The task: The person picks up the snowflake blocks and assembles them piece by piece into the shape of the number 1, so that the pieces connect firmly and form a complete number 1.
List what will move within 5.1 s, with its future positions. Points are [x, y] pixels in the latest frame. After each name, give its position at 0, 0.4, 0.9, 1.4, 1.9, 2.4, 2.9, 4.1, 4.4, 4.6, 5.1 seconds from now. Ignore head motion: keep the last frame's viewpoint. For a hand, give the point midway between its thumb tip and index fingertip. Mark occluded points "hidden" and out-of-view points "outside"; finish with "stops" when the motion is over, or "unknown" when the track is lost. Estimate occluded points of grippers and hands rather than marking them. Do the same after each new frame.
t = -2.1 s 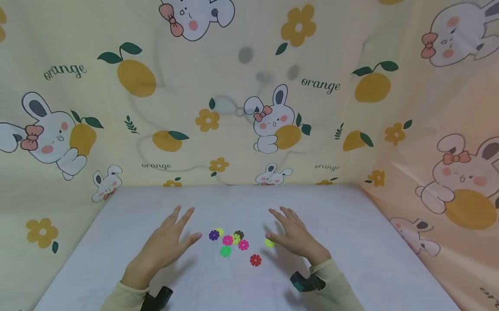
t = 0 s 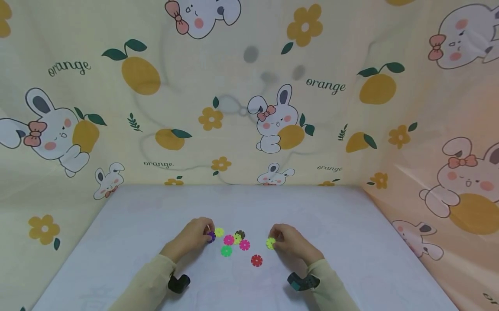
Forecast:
purple snowflake block: [211, 236] [212, 229] [213, 223] [215, 228] [220, 232] [224, 235] [228, 238] [228, 241] [228, 237] [224, 240] [217, 232]
yellow snowflake block: [271, 243] [268, 242] [265, 228] [259, 222] [248, 228] [241, 233] [238, 237] [236, 241] [237, 237] [234, 238] [227, 231]
left hand: [217, 236] [216, 230] [221, 222] [222, 225] [224, 232] [230, 236] [232, 239] [233, 244] [234, 239] [235, 241] [226, 233]
right hand: [276, 243] [274, 239] [269, 226] [262, 222] [253, 226] [246, 231] [243, 233] [239, 239] [240, 233] [239, 235] [248, 227]

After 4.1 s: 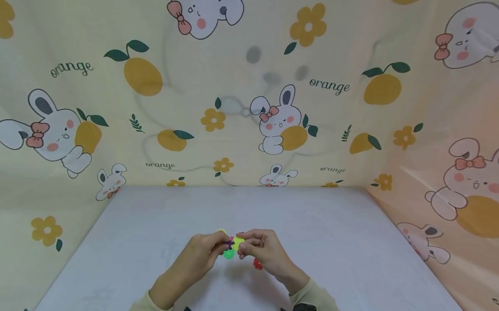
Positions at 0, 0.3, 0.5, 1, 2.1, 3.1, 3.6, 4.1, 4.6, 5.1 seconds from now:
purple snowflake block: [230, 243] [230, 239] [226, 242] [219, 234] [216, 231] [216, 232] [218, 233] [221, 234] stops
yellow snowflake block: [239, 244] [239, 239] [236, 240] [230, 233] [227, 232] [227, 232] [228, 233] [231, 235] stops
pink snowflake block: [247, 248] [247, 248] [247, 248] [247, 248] [247, 248] [252, 235] [249, 229] [245, 234] stops
left hand: [235, 246] [237, 241] [237, 243] [228, 235] [225, 233] [224, 233] [225, 234] [229, 236] stops
right hand: [241, 241] [242, 235] [241, 237] [250, 229] [252, 248] [255, 232] [253, 227] [248, 231] [247, 232] [244, 235]

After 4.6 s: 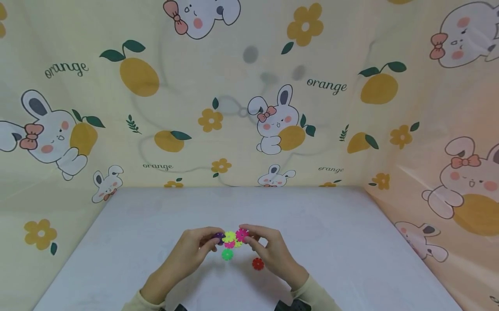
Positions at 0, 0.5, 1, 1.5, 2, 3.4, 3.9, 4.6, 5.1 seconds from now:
purple snowflake block: [220, 236] [220, 238] [215, 243] [213, 245] [213, 246] [209, 240] [209, 240] stops
yellow snowflake block: [230, 237] [229, 238] [226, 243] [225, 246] [224, 248] [220, 239] stops
pink snowflake block: [242, 235] [240, 237] [236, 242] [234, 244] [232, 246] [230, 237] [229, 237] stops
left hand: [227, 238] [228, 239] [232, 244] [232, 248] [232, 249] [231, 240] [229, 238] stops
right hand: [245, 233] [243, 236] [240, 240] [238, 243] [236, 246] [246, 236] [255, 240] [258, 258] [260, 263]

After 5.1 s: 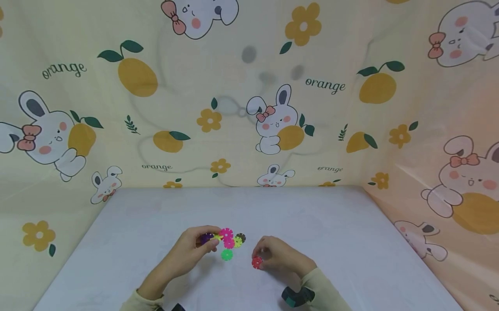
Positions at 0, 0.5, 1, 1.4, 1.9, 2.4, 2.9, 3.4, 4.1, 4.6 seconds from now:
yellow snowflake block: [217, 237] [216, 237] [215, 238] [215, 241] [216, 242] [216, 247] [215, 247] [214, 249] [212, 248] [206, 240]
pink snowflake block: [227, 234] [226, 235] [226, 236] [226, 241] [227, 242] [227, 245] [226, 245] [225, 247] [222, 248] [215, 239]
red snowflake block: [257, 262] [255, 247] [249, 235] [242, 239] [240, 241] [237, 244] [236, 243] [234, 246] [232, 244] [224, 233]
left hand: [226, 236] [227, 236] [228, 239] [230, 242] [231, 242] [233, 246] [232, 247] [232, 250] [232, 247] [225, 238]
right hand: [259, 263] [258, 249] [251, 233] [243, 237] [240, 241] [236, 243] [237, 243] [234, 247] [235, 240] [237, 241]

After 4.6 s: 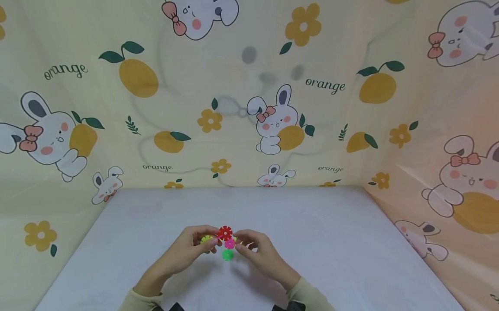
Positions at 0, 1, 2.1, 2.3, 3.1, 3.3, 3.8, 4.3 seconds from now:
green snowflake block: [228, 255] [229, 258] [235, 265] [236, 259] [238, 240] stops
right hand: [238, 241] [231, 265] [237, 264] [239, 258] [240, 237] stops

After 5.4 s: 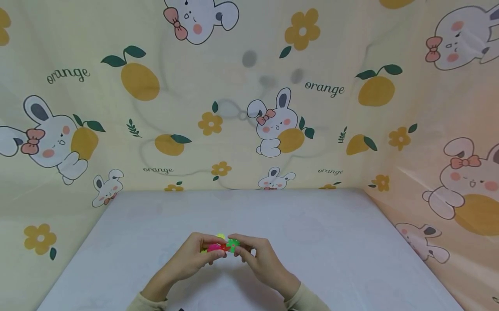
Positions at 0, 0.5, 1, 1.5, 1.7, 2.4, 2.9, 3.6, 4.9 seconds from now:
pink snowflake block: [214, 248] [214, 247] [215, 252] [215, 255] [213, 250] [210, 250] [203, 245] stops
red snowflake block: [224, 247] [224, 247] [222, 248] [225, 249] [221, 247] [219, 247] [213, 240] [212, 240] [214, 244]
green snowflake block: [232, 244] [233, 244] [233, 243] [233, 242] [232, 243] [230, 243] [224, 237] [223, 238] [225, 241]
right hand: [235, 243] [235, 242] [237, 238] [237, 240] [237, 241] [237, 239] [245, 236] [241, 249] [244, 241]

